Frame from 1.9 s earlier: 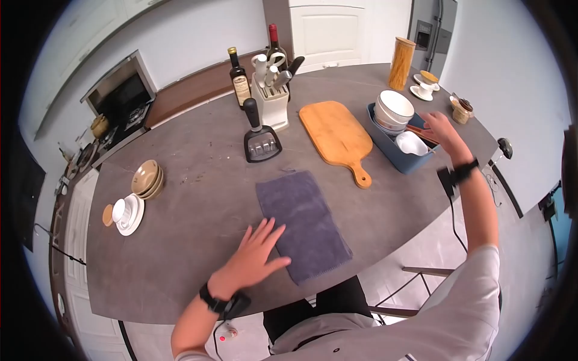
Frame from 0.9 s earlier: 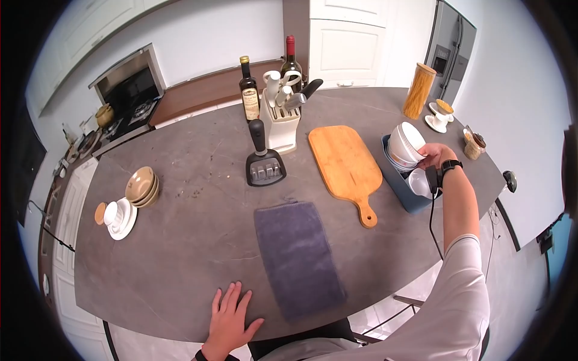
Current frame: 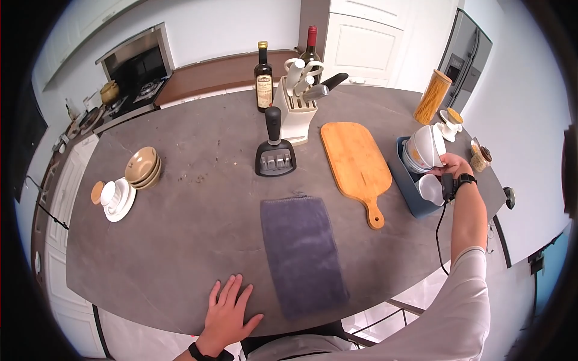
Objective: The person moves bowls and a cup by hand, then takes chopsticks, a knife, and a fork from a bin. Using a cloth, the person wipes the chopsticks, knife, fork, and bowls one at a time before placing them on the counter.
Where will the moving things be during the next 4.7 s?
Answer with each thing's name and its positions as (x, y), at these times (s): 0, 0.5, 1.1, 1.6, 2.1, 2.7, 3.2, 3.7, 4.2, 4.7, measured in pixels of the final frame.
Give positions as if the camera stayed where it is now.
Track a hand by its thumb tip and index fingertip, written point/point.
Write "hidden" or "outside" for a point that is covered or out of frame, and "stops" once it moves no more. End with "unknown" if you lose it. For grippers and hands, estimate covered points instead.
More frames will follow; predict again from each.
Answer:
stack of white bowls: (424, 149) (423, 138) (272, 179) (175, 208) (163, 198) (158, 198) stops
stack of small white dishes: (431, 189) (431, 189) (431, 189) (431, 189) (431, 189) (431, 189) (429, 191) (430, 190) (436, 164) (251, 283)
left hand: (263, 316)/(249, 289) (307, 264)/(299, 221) (230, 175)/(239, 165) (142, 212)/(161, 200) (133, 204)/(149, 191) (119, 227)/(132, 216) (202, 313)/(199, 302) (206, 310)/(203, 301) (205, 312)/(202, 302) (232, 279)/(218, 250)
right hand: (433, 160)/(428, 155) (432, 148)/(419, 148) (288, 181)/(275, 172) (185, 193)/(182, 199) (173, 181)/(181, 195) (306, 178)/(311, 170) (432, 194)/(412, 175) (431, 198)/(421, 179) (439, 165)/(436, 144) (241, 285)/(240, 259)

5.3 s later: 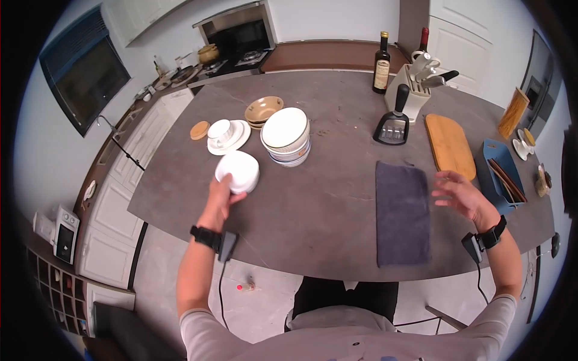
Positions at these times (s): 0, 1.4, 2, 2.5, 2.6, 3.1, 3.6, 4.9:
stack of small white dishes: (237, 171) (240, 159) stops
bundle of chopsticks and cutlery: (507, 180) (501, 173) (508, 156) (495, 138) (436, 178) (243, 202) (240, 193) (258, 196)
left hand: (229, 174)/(231, 171) (252, 210)/(250, 205) (256, 213)/(253, 206) (258, 215)/(254, 207) (257, 216)/(253, 209) (208, 227)/(205, 220) (252, 224)/(239, 201) (244, 223)/(234, 210)
right hand: (438, 185)/(434, 177) (503, 198)/(508, 190) (509, 179)/(511, 180) (501, 166)/(504, 169) (464, 201)/(463, 193) (268, 207)/(268, 201) (262, 202)/(260, 189) (447, 72)/(448, 72)

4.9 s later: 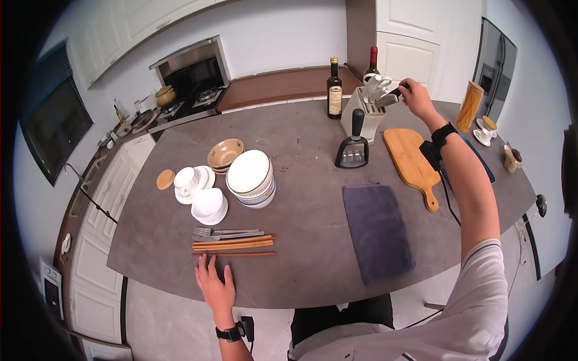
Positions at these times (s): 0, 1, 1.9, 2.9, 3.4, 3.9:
black-handled knife: (398, 91) (434, 155) (435, 171) stops
steel-handled knife: (387, 100) (387, 100) (388, 99) (437, 162) (426, 164) (426, 166)
right hand: (399, 87)/(400, 87) (457, 173)/(452, 172) (395, 107)/(401, 99) (456, 183)/(452, 180) (442, 181)/(436, 183) (445, 189)/(435, 191)

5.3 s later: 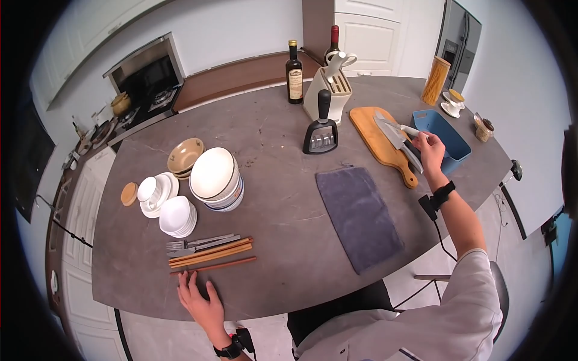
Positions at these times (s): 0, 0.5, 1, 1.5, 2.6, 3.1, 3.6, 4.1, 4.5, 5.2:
small white-handled knife: (400, 127) (405, 139) stops
white-handled cleaver: (334, 65) (334, 65) (334, 65) (332, 58) (391, 134) (389, 140) stops
pair of brown chopsticks: (215, 265) (215, 265) (215, 265) (215, 265) (215, 265) (215, 265) (215, 265) (215, 265) (215, 265) (205, 301)
left hand: (207, 286)/(194, 275) (207, 286)/(194, 275) (207, 286)/(193, 276) (202, 286)/(189, 276) (206, 289)/(193, 279) (208, 289)/(193, 278) (212, 287)/(197, 267) (271, 264)/(305, 240) (258, 284)/(250, 268) (220, 299)/(203, 293)
right hand: (421, 133)/(419, 134) (418, 151)/(422, 151) (392, 102)/(396, 97) (328, 60)/(333, 52) (417, 149)/(415, 150) (411, 164)/(407, 166) (398, 184)/(385, 199) (329, 282)/(318, 250) (372, 272)/(371, 238) (397, 226)/(382, 231)

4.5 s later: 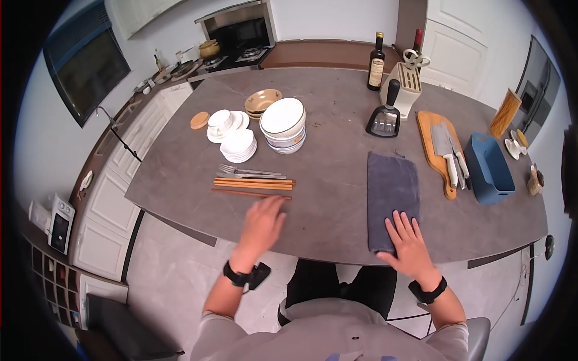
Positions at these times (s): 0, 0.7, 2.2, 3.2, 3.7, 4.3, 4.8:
purple-gray cloth: (393, 199) (398, 207) (375, 205) (375, 205) (394, 186) (387, 211) (404, 199)
pair of brown chopsticks: (252, 194) (230, 221) (261, 208) (302, 160) (370, 170) (419, 186) (401, 223)
left hand: (283, 216)/(283, 200) (244, 222)/(232, 212) (255, 203)/(241, 195) (307, 190)/(303, 175) (366, 196)/(364, 196) (403, 226)/(401, 235) (402, 228)/(398, 243)
right hand: (382, 251)/(394, 218) (419, 216)/(406, 216) (301, 183)/(295, 176) (339, 245)/(353, 219) (424, 167)/(405, 166) (419, 188)/(403, 191) (438, 170)/(423, 173)

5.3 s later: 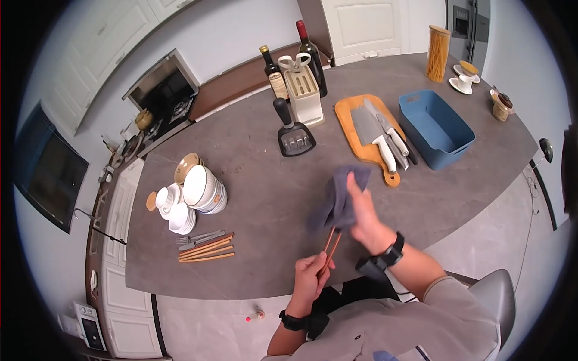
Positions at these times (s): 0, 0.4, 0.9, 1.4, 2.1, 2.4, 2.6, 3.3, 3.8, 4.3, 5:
purple-gray cloth: (340, 197) (349, 201) (323, 238) (324, 234) (327, 231) (339, 202) (316, 211) (302, 159) (317, 153) (313, 152) (332, 134)
pair of brown chopsticks: (333, 236) (339, 238) (347, 202) (345, 201) (342, 200) (328, 242) (314, 234) (299, 192) (302, 173) (307, 155) (304, 166)
left hand: (321, 251)/(330, 267) (327, 253)/(335, 269) (324, 255)/(329, 266) (321, 260)/(329, 270) (319, 251)/(328, 270) (314, 254)/(320, 274) (306, 242)/(310, 259) (295, 186)/(304, 201) (293, 167)/(300, 185) (290, 168)/(298, 180) (294, 167)/(304, 179)
right hand: (352, 174)/(338, 180) (362, 181)/(348, 186) (330, 218)/(320, 218) (334, 210)/(323, 211) (331, 209)/(322, 209) (350, 181)/(336, 185) (322, 187)/(312, 193) (311, 140)/(298, 144) (322, 130)/(312, 133) (325, 123)/(316, 126) (340, 113)/(327, 117)

